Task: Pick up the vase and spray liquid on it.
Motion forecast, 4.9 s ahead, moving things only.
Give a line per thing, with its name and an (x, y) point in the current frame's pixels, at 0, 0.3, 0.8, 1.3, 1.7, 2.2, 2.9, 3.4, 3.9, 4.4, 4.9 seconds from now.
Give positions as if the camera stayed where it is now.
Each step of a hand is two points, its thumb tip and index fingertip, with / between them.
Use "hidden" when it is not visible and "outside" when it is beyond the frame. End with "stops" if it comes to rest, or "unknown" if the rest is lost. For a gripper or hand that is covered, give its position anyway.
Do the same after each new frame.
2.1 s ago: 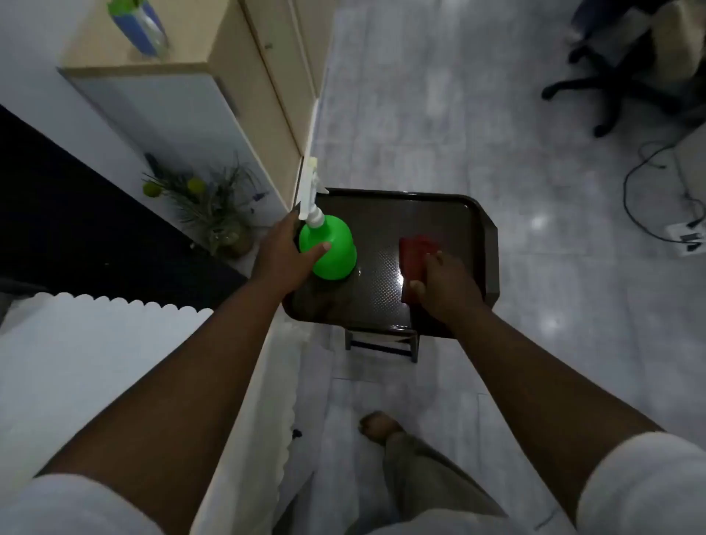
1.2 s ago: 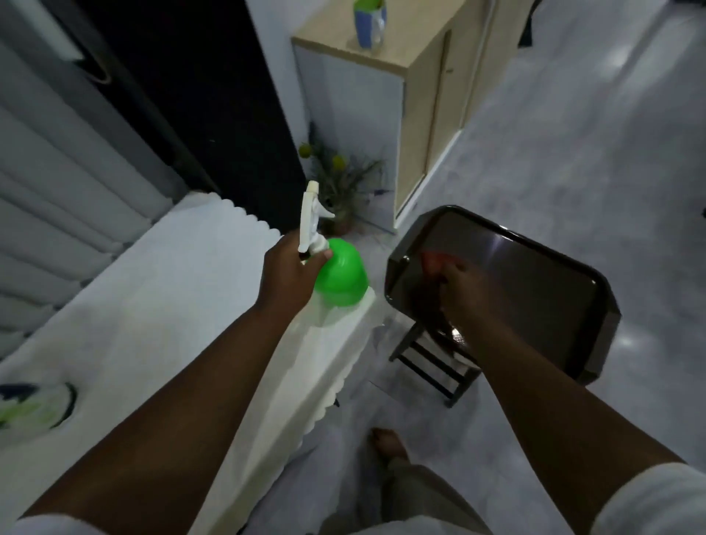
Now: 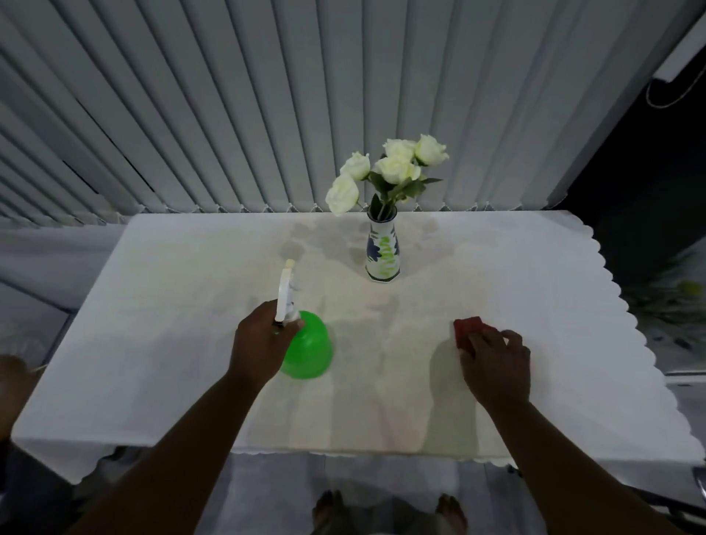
green spray bottle: (304, 338) (342, 338) (406, 337) (463, 359) (466, 378) (466, 412) (487, 409) (495, 411) (509, 432) (499, 417) (431, 363)
dark red cloth: (469, 334) (487, 350) stops
blue and white vase with white roses: (383, 243) (383, 243) (383, 243) (381, 248) (381, 255) (375, 254) (369, 251) (356, 263) (349, 261) (362, 247) (376, 244)
left hand: (300, 322)/(293, 312) (348, 319)/(334, 313) (386, 321)/(373, 271) (407, 227)/(383, 212) (403, 221)/(387, 211) (395, 209)/(379, 195) (373, 203)/(373, 175) (358, 225)/(369, 187) (339, 233)/(359, 188) (366, 218)/(358, 184) (385, 226)/(380, 196)
right hand: (470, 357)/(477, 350) (360, 348)/(372, 309) (407, 319)/(416, 290) (445, 308)/(456, 278) (446, 311)/(445, 265) (437, 339)/(438, 286) (462, 331)/(454, 275) (465, 325)/(444, 273) (477, 348)/(458, 321) (474, 343)/(474, 313) (422, 338)/(433, 312)

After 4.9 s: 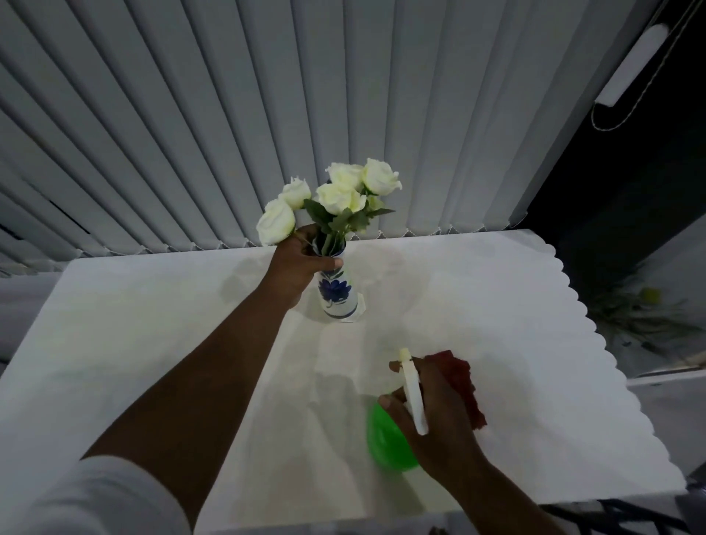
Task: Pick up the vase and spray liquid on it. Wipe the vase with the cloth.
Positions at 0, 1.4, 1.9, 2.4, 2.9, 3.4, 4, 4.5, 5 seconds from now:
green spray bottle: (395, 430) (390, 402) (386, 403) (365, 403) (211, 403) (170, 410) (216, 393) stops
dark red cloth: (461, 386) (461, 386) (461, 386) (461, 386) (461, 386) (461, 386) (461, 386) (445, 377) (433, 341)
blue and white vase with white roses: (335, 283) (346, 289) (347, 287) (345, 286) (345, 286) (345, 286) (345, 286) (345, 286) (352, 287)
left hand: (340, 267)/(333, 236) (355, 279)/(348, 251) (355, 287)/(348, 247) (337, 399)/(325, 345) (256, 420)/(234, 368) (214, 414)/(202, 367) (250, 441)/(232, 441) (355, 297)/(329, 275) (361, 256)/(344, 240)
right hand: (383, 400)/(394, 368) (384, 384)/(393, 356) (373, 397)/(392, 357) (371, 405)/(381, 381) (217, 379)/(246, 371) (169, 385)/(202, 367) (334, 357)/(353, 339) (446, 426)/(454, 396) (451, 360)/(444, 330)

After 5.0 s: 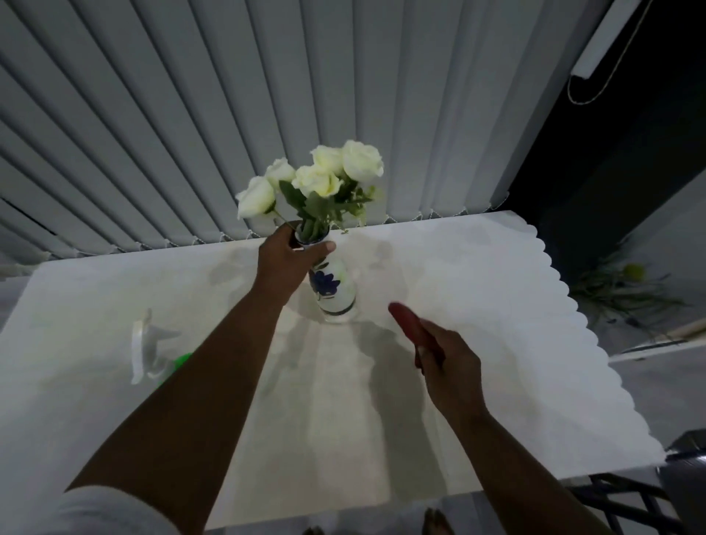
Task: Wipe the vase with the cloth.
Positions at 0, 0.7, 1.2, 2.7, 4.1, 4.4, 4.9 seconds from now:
dark red cloth: (413, 329) (320, 286) (330, 308) (383, 321) (382, 313) (359, 297) (364, 310)
blue and white vase with white roses: (328, 278) (311, 324) (320, 341) (339, 316) (336, 294) (330, 306) (330, 312)
left hand: (333, 245)/(316, 229) (315, 251)/(313, 237) (326, 270)/(333, 246) (344, 263)/(339, 221) (357, 224)/(324, 199) (353, 252)/(337, 223) (340, 262)/(336, 216)
right hand: (429, 347)/(421, 316) (315, 328)/(337, 259) (338, 348)/(351, 278) (293, 389)/(367, 272) (307, 366)/(387, 273) (331, 321)/(372, 250) (349, 342)/(372, 274)

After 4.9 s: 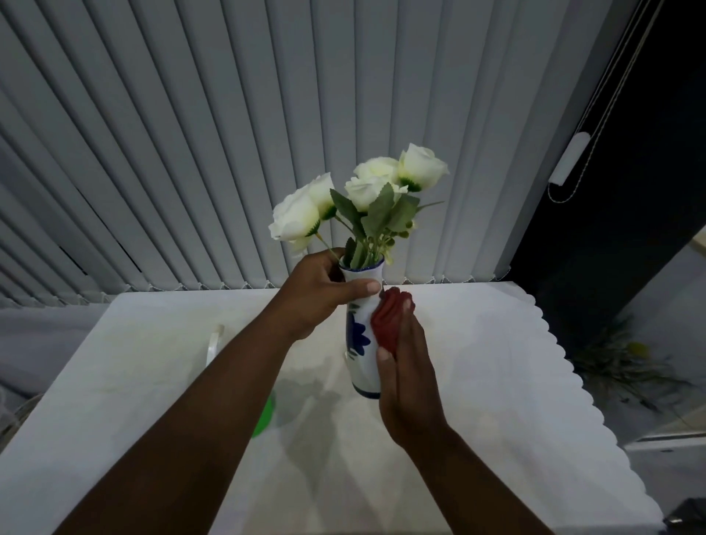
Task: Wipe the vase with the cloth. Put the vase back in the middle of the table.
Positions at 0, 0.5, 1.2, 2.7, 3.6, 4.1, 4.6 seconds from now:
dark red cloth: (389, 320) (402, 334) (382, 312) (394, 324) (447, 433) stops
blue and white vase with white roses: (363, 329) (368, 330) (362, 325) (360, 305) (361, 329) (361, 334) (361, 335)
left hand: (376, 288)/(375, 261) (373, 296)/(380, 263) (385, 290)/(371, 270) (361, 272)/(356, 257) (370, 318)/(363, 300) (371, 322)/(361, 305) (370, 327)/(360, 310)
right hand: (378, 343)/(395, 301) (346, 372)/(395, 301) (339, 339)/(393, 280) (385, 343)/(393, 306) (402, 367)/(415, 345) (361, 354)/(364, 325) (362, 352)/(364, 327)

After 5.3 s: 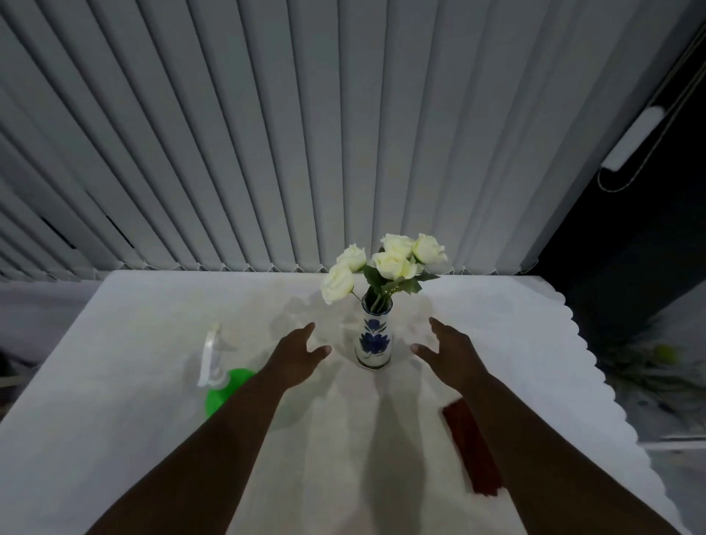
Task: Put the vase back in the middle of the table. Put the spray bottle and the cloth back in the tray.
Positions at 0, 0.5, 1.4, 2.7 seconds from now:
green spray bottle: (225, 387) (225, 387) (299, 399) outside
dark red cloth: (472, 447) (472, 447) (499, 429) outside
left hand: (330, 346)/(310, 323) (246, 313)/(225, 298) (305, 387)/(298, 369) outside
right hand: (411, 345)/(433, 318) (459, 390)/(471, 365) (504, 453)/(486, 417) outside

